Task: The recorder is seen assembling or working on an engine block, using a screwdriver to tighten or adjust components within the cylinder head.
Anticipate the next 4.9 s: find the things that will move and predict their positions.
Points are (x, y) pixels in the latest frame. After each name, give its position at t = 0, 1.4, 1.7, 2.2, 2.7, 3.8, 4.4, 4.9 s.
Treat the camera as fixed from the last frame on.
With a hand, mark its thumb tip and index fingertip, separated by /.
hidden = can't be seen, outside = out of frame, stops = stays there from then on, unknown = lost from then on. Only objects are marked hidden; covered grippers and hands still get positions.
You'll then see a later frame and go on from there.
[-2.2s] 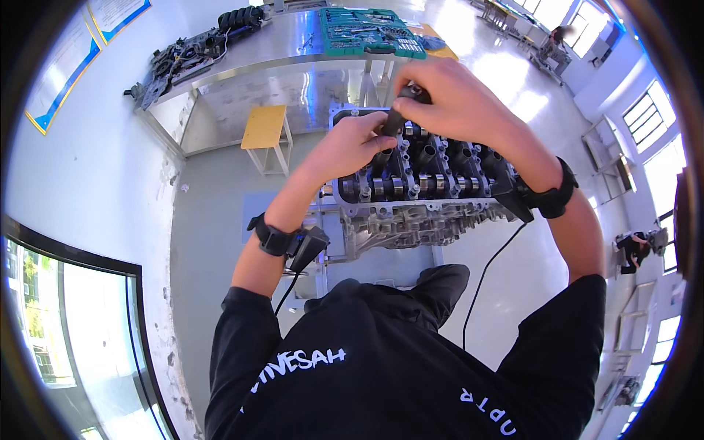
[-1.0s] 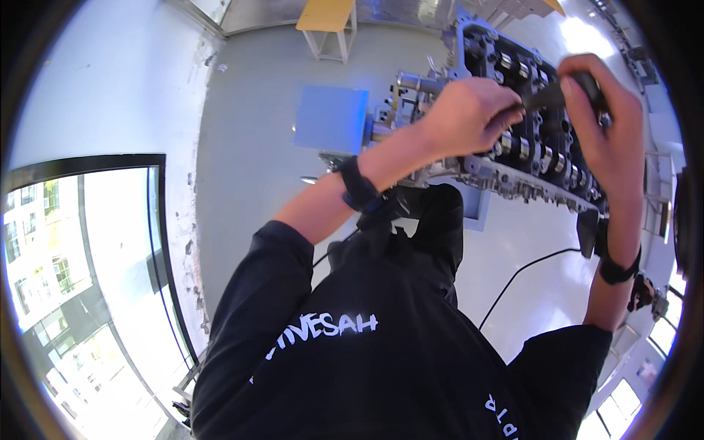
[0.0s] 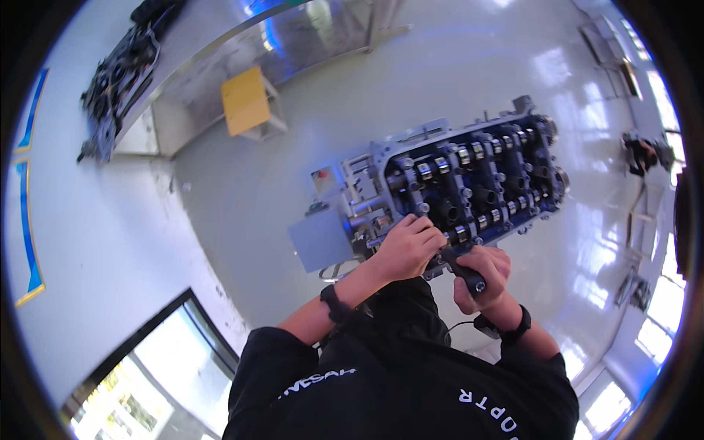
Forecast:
black-handled socket screwdriver: (462, 274) (403, 211) (407, 253) (421, 245) (439, 221) (439, 198) (436, 238) (433, 238)
left hand: (434, 248)/(442, 241) (391, 225)/(406, 220) (400, 239)/(416, 235) (410, 235)/(425, 234) (424, 227)/(434, 231) (431, 211)/(440, 207) (429, 240)/(435, 233) (425, 233)/(442, 236)
right hand: (453, 277)/(461, 262) (411, 227)/(426, 216) (408, 244)/(424, 236) (419, 237)/(433, 232) (432, 222)/(443, 224) (434, 226)/(453, 215) (437, 247)/(446, 231) (425, 245)/(446, 231)

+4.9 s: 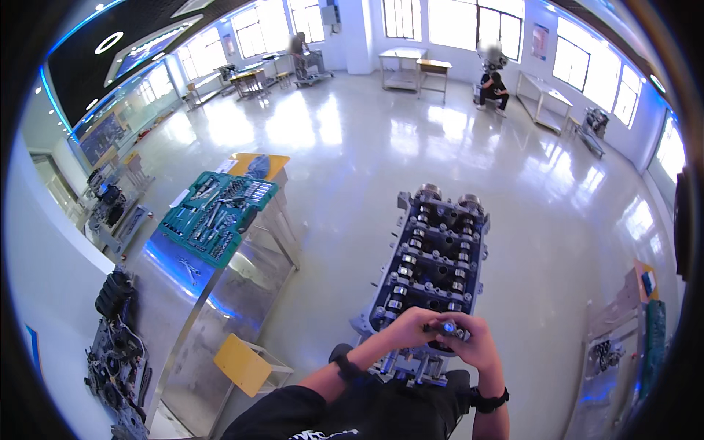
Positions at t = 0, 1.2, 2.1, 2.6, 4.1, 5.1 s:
black-handled socket screwdriver: (442, 328) (454, 321) (455, 319) (455, 315) (447, 318) (456, 314)
right hand: (440, 336)/(440, 314) (442, 322)/(449, 296) (440, 321)/(450, 295) (440, 319)/(446, 300) (443, 325)/(445, 304) (440, 322)/(447, 306)

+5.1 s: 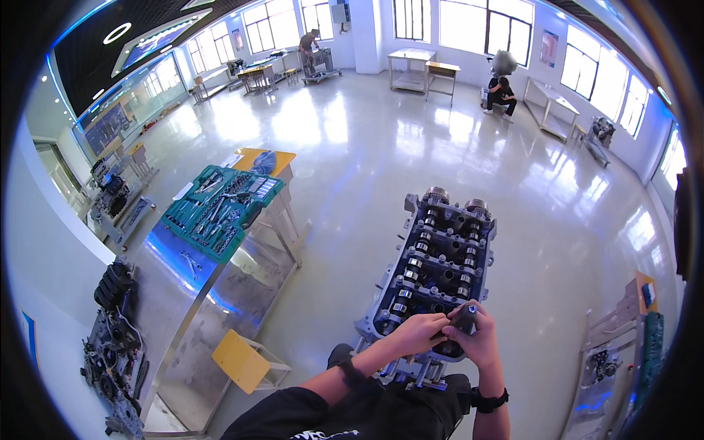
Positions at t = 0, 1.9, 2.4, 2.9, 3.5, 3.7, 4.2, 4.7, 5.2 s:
right hand: (445, 328)/(453, 312) (448, 330)/(450, 310) (442, 330)/(452, 315) (451, 332)/(453, 314) (446, 323)/(453, 306) (447, 323)/(452, 304) (450, 321)/(456, 302) (460, 327)/(455, 302) (454, 329)/(451, 306)

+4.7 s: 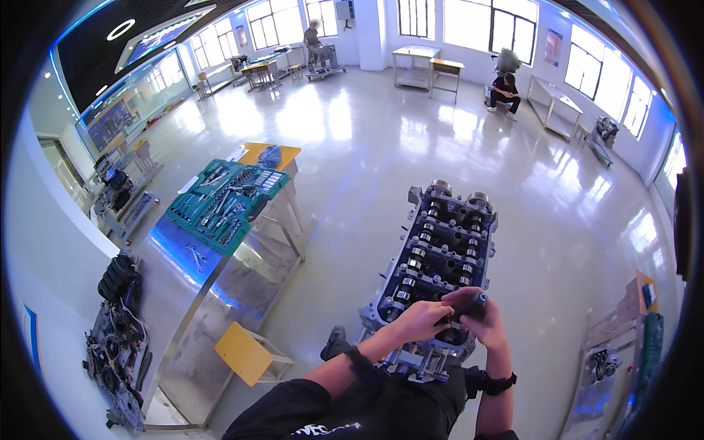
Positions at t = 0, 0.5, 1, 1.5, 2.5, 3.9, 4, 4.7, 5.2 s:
black-handled socket screwdriver: (468, 306) (461, 308) (467, 307) (468, 301) (464, 307) (452, 327) (435, 320) (422, 328) (454, 303)
left hand: (447, 325)/(449, 312) (447, 324)/(453, 308) (450, 327)/(452, 317) (448, 324)/(449, 312) (449, 323)/(450, 313) (443, 328)/(449, 316) (442, 329)/(445, 318) (433, 339)/(437, 327) (448, 324)/(448, 317)
right hand: (462, 316)/(457, 291) (457, 318)/(453, 295) (454, 315)/(459, 296) (455, 308)/(461, 285) (448, 306)/(461, 302) (449, 329)/(447, 311) (435, 327)/(438, 310) (427, 333)/(439, 319) (442, 316)/(451, 304)

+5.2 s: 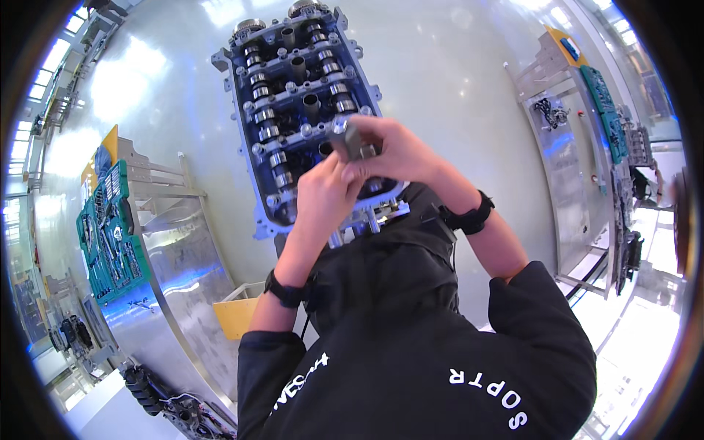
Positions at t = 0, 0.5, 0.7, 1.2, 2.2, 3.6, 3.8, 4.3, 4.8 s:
black-handled socket screwdriver: (351, 144) (363, 132) (364, 143) (368, 137) (387, 134) (372, 147) (376, 143) (369, 151) (373, 146)
right hand: (347, 174)/(346, 151) (360, 157)/(345, 127) (363, 169)/(341, 136) (351, 162)/(342, 133) (363, 167)/(344, 124) (359, 172)/(345, 147) (356, 170)/(349, 144) (370, 171)/(346, 145) (359, 171)/(343, 143)

